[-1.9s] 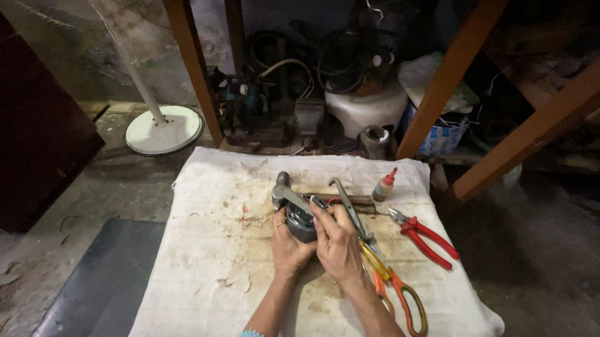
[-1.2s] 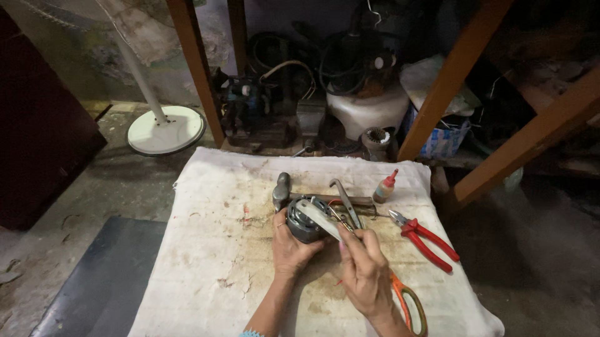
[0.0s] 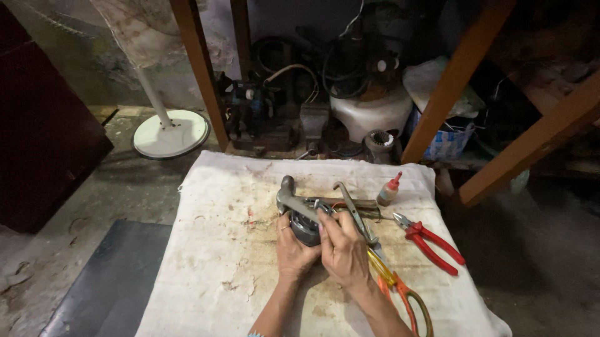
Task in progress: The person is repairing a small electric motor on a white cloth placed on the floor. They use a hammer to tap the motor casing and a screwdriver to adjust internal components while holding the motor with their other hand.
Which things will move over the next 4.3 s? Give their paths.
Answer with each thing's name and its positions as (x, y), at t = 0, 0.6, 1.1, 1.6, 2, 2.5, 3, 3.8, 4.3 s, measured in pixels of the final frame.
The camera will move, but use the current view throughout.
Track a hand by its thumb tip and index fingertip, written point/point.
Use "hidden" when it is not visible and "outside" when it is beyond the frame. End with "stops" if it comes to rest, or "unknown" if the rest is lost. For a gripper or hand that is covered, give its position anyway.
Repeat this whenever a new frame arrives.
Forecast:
flat metal file: (305, 210) (325, 218) (314, 211) (311, 210) (316, 209) (312, 211) (324, 213) (320, 208) (341, 192)
left hand: (327, 233)/(293, 211) (327, 244)/(293, 211) stops
right hand: (322, 227)/(320, 210) (347, 235)/(344, 217) (335, 226)/(332, 211) (336, 229)/(332, 211) (341, 224)/(338, 208) (339, 228)/(336, 211) (352, 230)/(348, 212) (348, 222)/(344, 209) (363, 210)/(356, 208)

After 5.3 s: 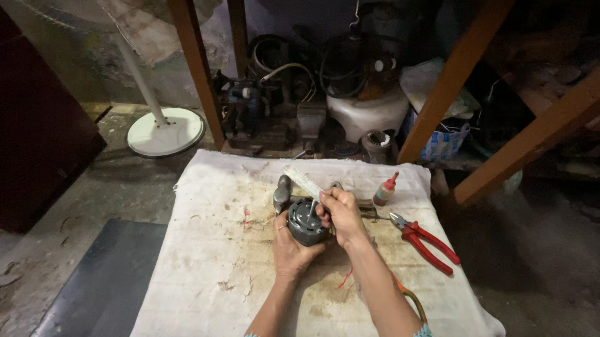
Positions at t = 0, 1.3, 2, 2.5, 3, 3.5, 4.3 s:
flat metal file: (308, 185) (318, 192) (325, 213) (334, 189) (317, 192) (326, 217) (367, 192)
right hand: (321, 193)/(320, 201) (321, 207)/(321, 211) (321, 225)/(321, 230) (332, 198)/(328, 204) (321, 199)/(316, 204) (319, 232)/(314, 233) (341, 209)/(351, 194)

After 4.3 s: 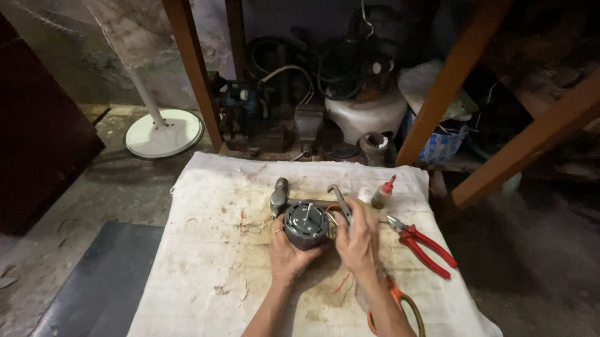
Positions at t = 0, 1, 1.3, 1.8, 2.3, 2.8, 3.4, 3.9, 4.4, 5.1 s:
flat metal file: (364, 199) (360, 228) stops
right hand: (338, 214)/(348, 199) (303, 206)/(305, 206) (305, 211)/(312, 197) (306, 209)/(302, 209) (308, 208)/(309, 208) (306, 218)/(307, 207) (310, 222)/(313, 215) (296, 208)/(314, 212) (304, 219)/(309, 214) (313, 220)/(312, 214)

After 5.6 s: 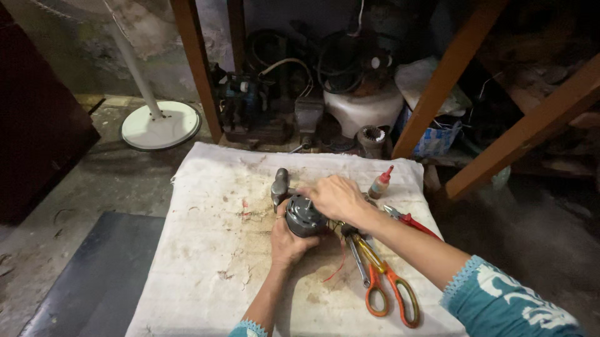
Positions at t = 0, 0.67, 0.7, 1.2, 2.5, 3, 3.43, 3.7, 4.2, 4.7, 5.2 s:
small dark grey electric motor: (305, 216) (303, 217) (303, 217) (304, 215) (304, 216) (302, 216) (304, 216) (304, 215) (303, 215) (303, 217) (316, 222)
left hand: (319, 238)/(294, 202) (323, 238)/(294, 199) (323, 238)/(294, 199) (319, 238)/(293, 199) (320, 239)/(293, 200) (321, 238)/(295, 200) (321, 238)/(295, 201) (320, 239)/(296, 203) (318, 238)/(293, 199) (319, 238)/(296, 200) (326, 248)/(311, 207)
right hand: (306, 190)/(323, 200) (305, 201)/(314, 201) (304, 199)/(315, 201) (307, 204)/(314, 191) (321, 201)/(315, 198) (311, 203)/(316, 203) (309, 206)/(314, 197) (310, 201)/(311, 198) (306, 200)/(309, 197) (308, 200)/(308, 199) (323, 203)/(322, 202)

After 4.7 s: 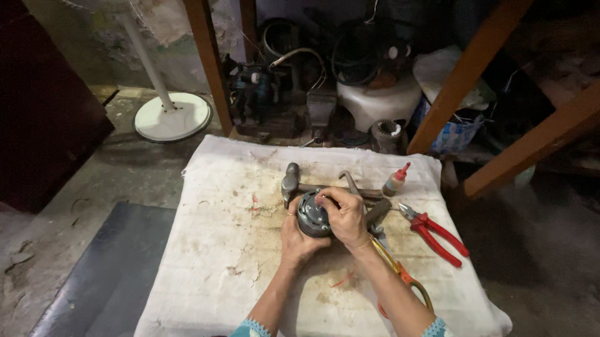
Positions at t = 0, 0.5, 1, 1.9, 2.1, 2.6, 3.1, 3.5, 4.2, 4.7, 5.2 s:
small dark grey electric motor: (314, 214) (327, 220) (325, 221) (323, 220) (322, 220) (332, 220) (332, 220) (330, 219) (306, 211) (319, 216) (322, 212)
left hand: (330, 237)/(307, 197) (337, 248)/(322, 204) (335, 249)/(320, 204) (334, 247)/(319, 209) (334, 247)/(319, 205) (340, 246)/(321, 204) (339, 249)/(322, 204) (337, 248)/(318, 201) (289, 243)/(310, 187) (305, 237)/(321, 191) (313, 233)/(325, 194)
right hand: (319, 198)/(320, 196) (335, 201)/(334, 201) (334, 200)/(333, 200) (329, 199)/(330, 202) (331, 199)/(330, 200) (359, 222)/(363, 208) (358, 223)/(361, 211) (357, 223)/(364, 210) (347, 230)/(350, 215) (312, 271)/(320, 248) (314, 262)/(302, 248)

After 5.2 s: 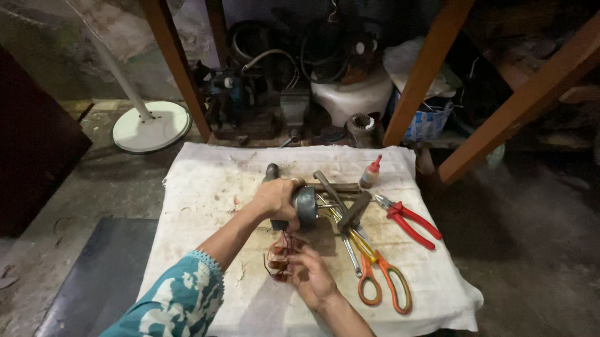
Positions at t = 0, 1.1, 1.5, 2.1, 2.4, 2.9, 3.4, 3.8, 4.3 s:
left hand: (291, 228)/(301, 190) (276, 198)/(271, 183) stops
right hand: (293, 256)/(282, 244) (321, 208)/(324, 207) (315, 205)/(321, 213) (329, 215)/(330, 217) (333, 223)/(331, 217) (326, 211)/(331, 210) (333, 214)/(330, 210) stops

